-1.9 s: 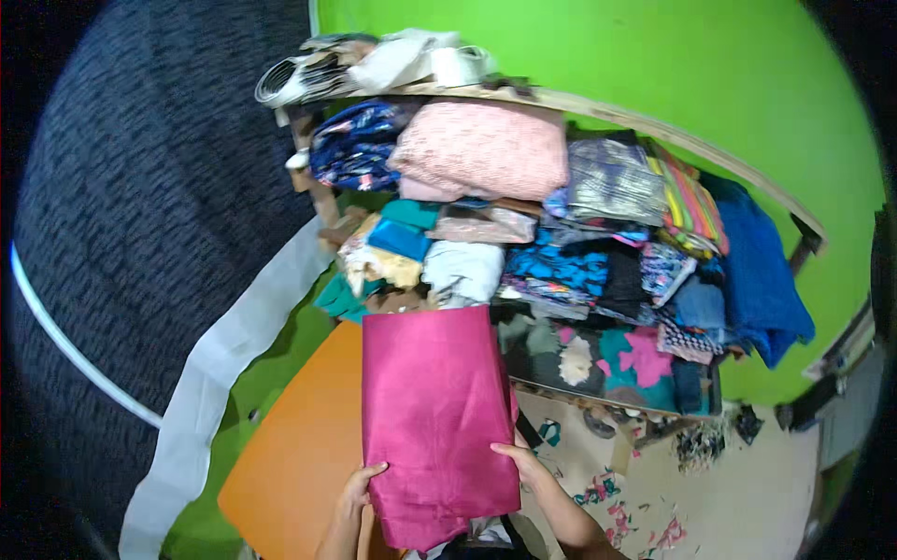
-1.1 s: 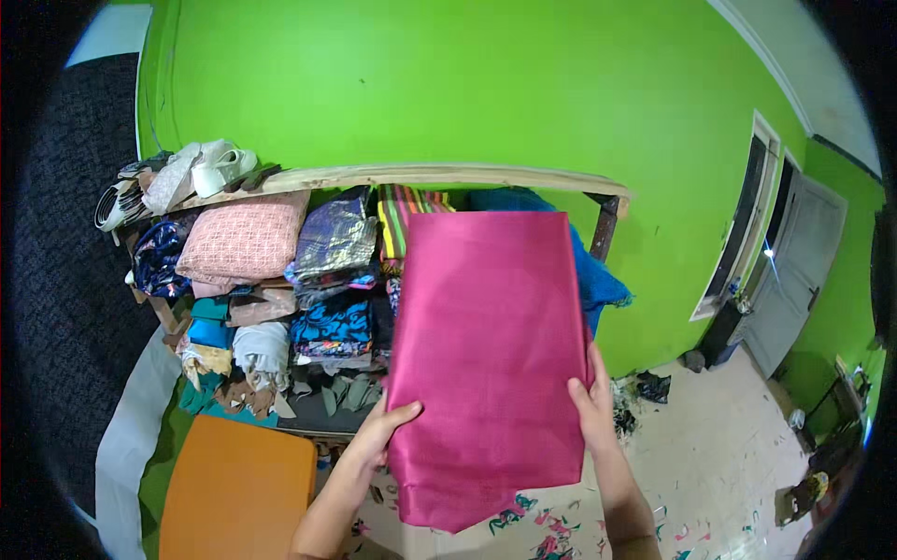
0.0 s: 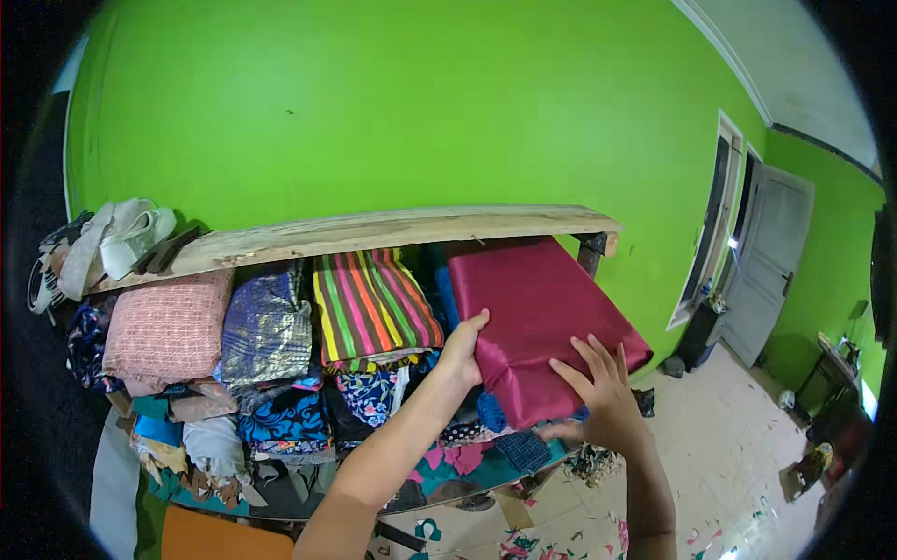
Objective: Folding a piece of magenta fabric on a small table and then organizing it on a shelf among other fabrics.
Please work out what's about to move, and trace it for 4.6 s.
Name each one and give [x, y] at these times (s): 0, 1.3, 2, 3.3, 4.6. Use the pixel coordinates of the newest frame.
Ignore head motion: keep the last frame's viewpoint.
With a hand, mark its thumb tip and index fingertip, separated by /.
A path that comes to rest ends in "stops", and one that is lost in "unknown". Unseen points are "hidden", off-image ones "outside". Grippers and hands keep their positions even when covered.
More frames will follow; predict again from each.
magenta satin fabric: [544, 325] [520, 277] [519, 282] [513, 282] [440, 287]
multicolored striped fabric: [374, 307] [374, 307] [374, 307] [374, 307] [370, 288]
left hand: [491, 309]/[503, 313] [531, 338]/[527, 296] [495, 425]/[523, 370] [497, 418]/[497, 364] [377, 326]/[379, 309]
right hand: [563, 413]/[561, 359] [526, 346]/[526, 307] [545, 418]/[525, 378] [524, 330]/[525, 307] [422, 325]/[405, 298]

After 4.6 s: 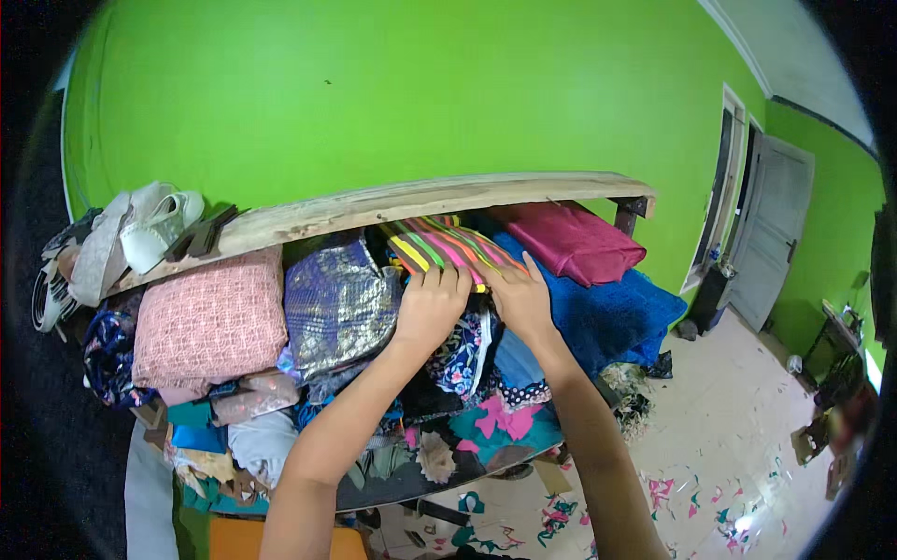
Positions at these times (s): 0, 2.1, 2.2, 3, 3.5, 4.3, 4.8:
multicolored striped fabric: [448, 251] [449, 263] [450, 262] [423, 264] [456, 259] [450, 251] [448, 254]
left hand: [454, 289]/[457, 271] [446, 315]/[458, 287] [440, 316]/[457, 286] [435, 321]/[458, 292] [439, 306]/[458, 279] [422, 328]/[422, 284] [435, 336]/[435, 306]
right hand: [493, 286]/[478, 260] [484, 321]/[488, 314] [492, 314]/[492, 307] [491, 322]/[486, 306] [497, 306]/[487, 296] [481, 280]/[475, 264] [484, 272]/[480, 264]

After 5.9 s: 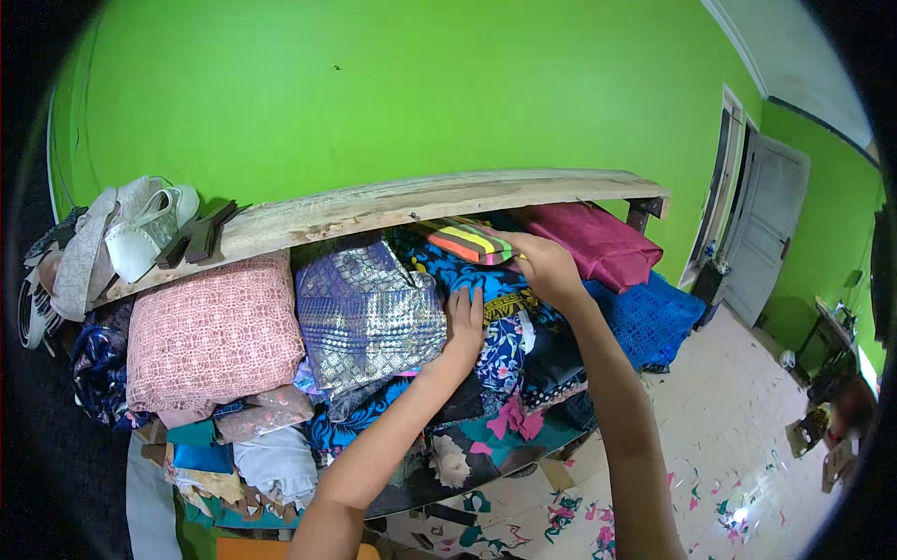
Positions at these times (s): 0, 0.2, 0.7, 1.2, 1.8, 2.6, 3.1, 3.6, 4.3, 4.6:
multicolored striped fabric: [465, 241] [465, 246] [483, 270] stops
blue and silver metallic fabric: [369, 312] [369, 312] [369, 312] [369, 312] [369, 312] [369, 312] [371, 313] [353, 274] [356, 261] [353, 258]
blue and pink tie-dye fabric: hidden hidden hidden hidden [415, 394] [415, 394] [415, 394] [415, 394] [382, 345] [349, 377]
left hand: [482, 331]/[476, 289] [468, 330]/[476, 301] [482, 361]/[476, 340] [477, 367]/[484, 326] [489, 334]/[503, 299] [492, 390]/[498, 353] [374, 353]/[373, 315] [342, 309]/[336, 271] [345, 297]/[338, 263] [347, 290]/[342, 258]
right hand: [512, 255]/[497, 231] [511, 253]/[492, 235] [497, 344]/[481, 302] [519, 335]/[487, 311] [514, 339]/[500, 311] [499, 377]/[502, 338] [488, 394]/[481, 383] [486, 360]/[478, 350] [371, 362]/[377, 327] [380, 324]/[386, 296]

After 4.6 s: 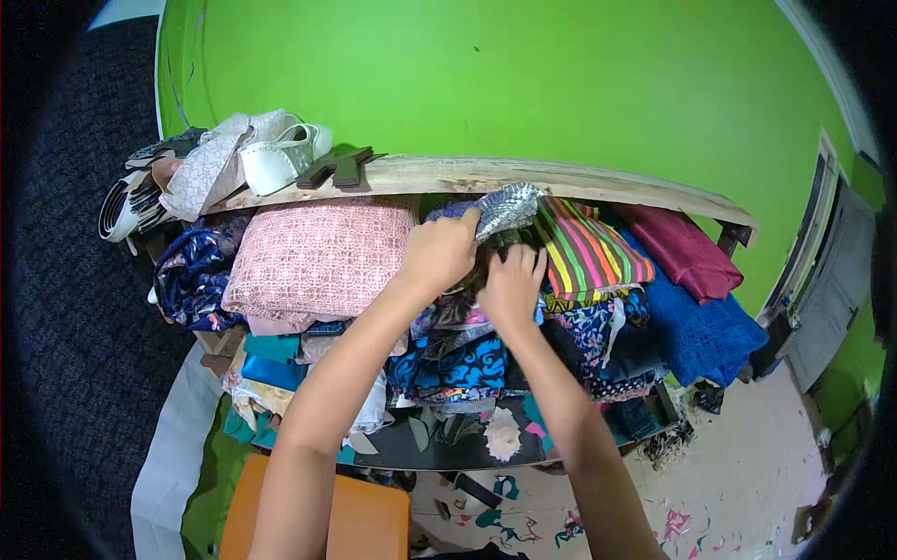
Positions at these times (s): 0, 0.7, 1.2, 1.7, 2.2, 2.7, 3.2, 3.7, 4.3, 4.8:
blue and silver metallic fabric: [491, 213] [494, 236] [496, 241] [496, 228] [500, 235] [500, 235] [496, 228] [493, 247] stops
blue and pink tie-dye fabric: [469, 311] [491, 301] [484, 300] [498, 303] [514, 298] [503, 290] [500, 291] [519, 298] [496, 316] [496, 316]
left hand: [474, 242]/[474, 213] [469, 257]/[485, 229] [474, 262]/[488, 244] [460, 253]/[485, 225] [478, 282]/[488, 229] [459, 273]/[484, 232] [466, 268]/[480, 229] [491, 318]/[498, 242] [469, 287]/[500, 247] [468, 284]/[502, 248]
right hand: [491, 281]/[502, 258] [503, 270]/[507, 252] [502, 304]/[492, 284] [505, 269]/[506, 264] [504, 272]/[495, 254] [503, 317]/[524, 277] [523, 322]/[546, 310] [530, 294]/[514, 287] [500, 325]/[494, 327] [470, 317]/[474, 303]

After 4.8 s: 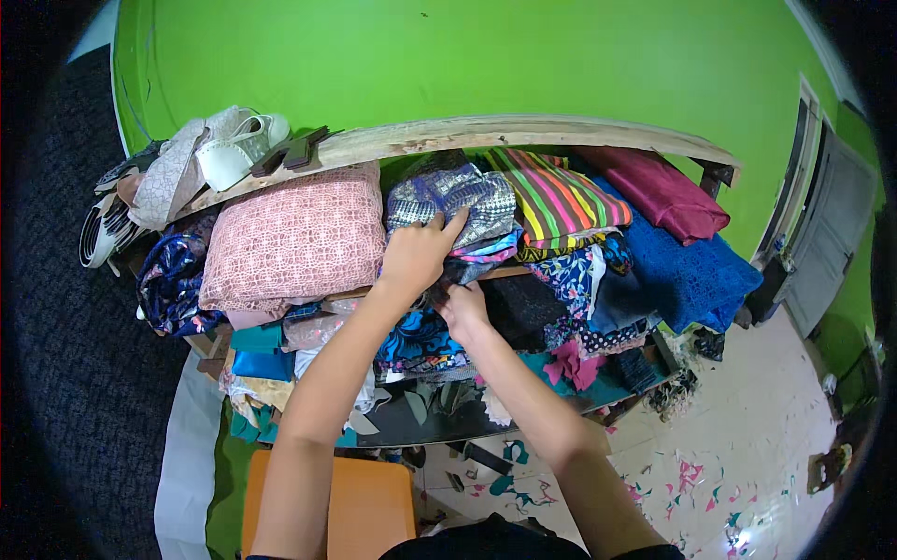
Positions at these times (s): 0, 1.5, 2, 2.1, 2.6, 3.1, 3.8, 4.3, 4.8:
left hand: [436, 248]/[465, 206] [453, 277]/[439, 220] [470, 270]/[447, 226] [469, 272]/[448, 230] [372, 345]/[368, 306] [308, 314]/[292, 270] [312, 269]/[297, 214] [308, 273]/[299, 218] [319, 276]/[305, 218]
right hand: [445, 281]/[449, 267] [470, 266]/[460, 234] [470, 249]/[480, 218] [472, 248]/[482, 217] [397, 306]/[383, 277] [356, 285]/[323, 262] [345, 301]/[322, 279] [326, 301]/[314, 286] [355, 301]/[346, 281]

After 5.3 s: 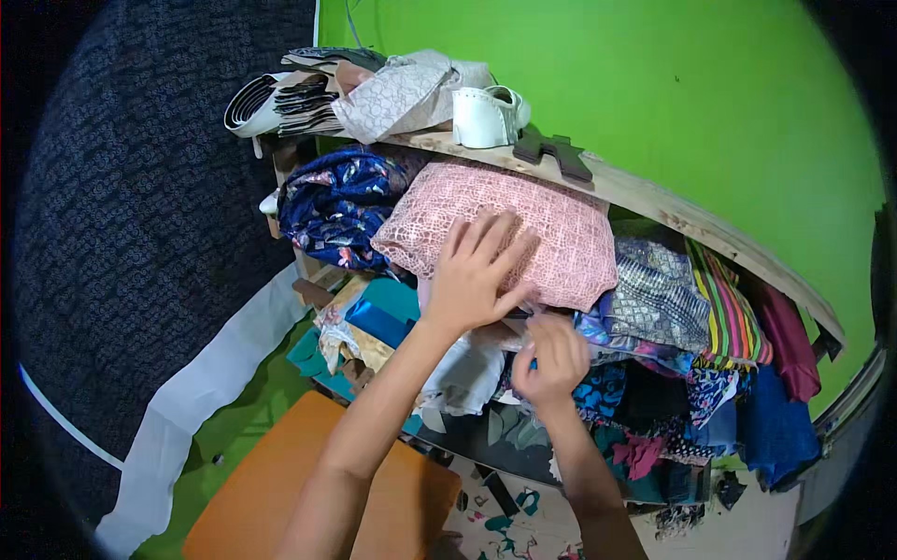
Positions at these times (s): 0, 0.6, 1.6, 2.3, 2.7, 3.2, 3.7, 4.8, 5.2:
left hand: [532, 287]/[531, 231] [494, 251]/[489, 209] [394, 268]/[388, 246] [369, 272]/[361, 246] [483, 382]/[488, 357] [615, 443]/[628, 420] [665, 462]/[679, 444] [671, 445]/[686, 427] [666, 440]/[671, 431]
right hand: [530, 335]/[536, 311] [530, 270]/[545, 234] [396, 176]/[403, 176] [374, 265]/[382, 238] [488, 400]/[494, 377] [619, 451]/[629, 435] [688, 461]/[703, 442] [716, 420]/[728, 403] [687, 429]/[704, 401]

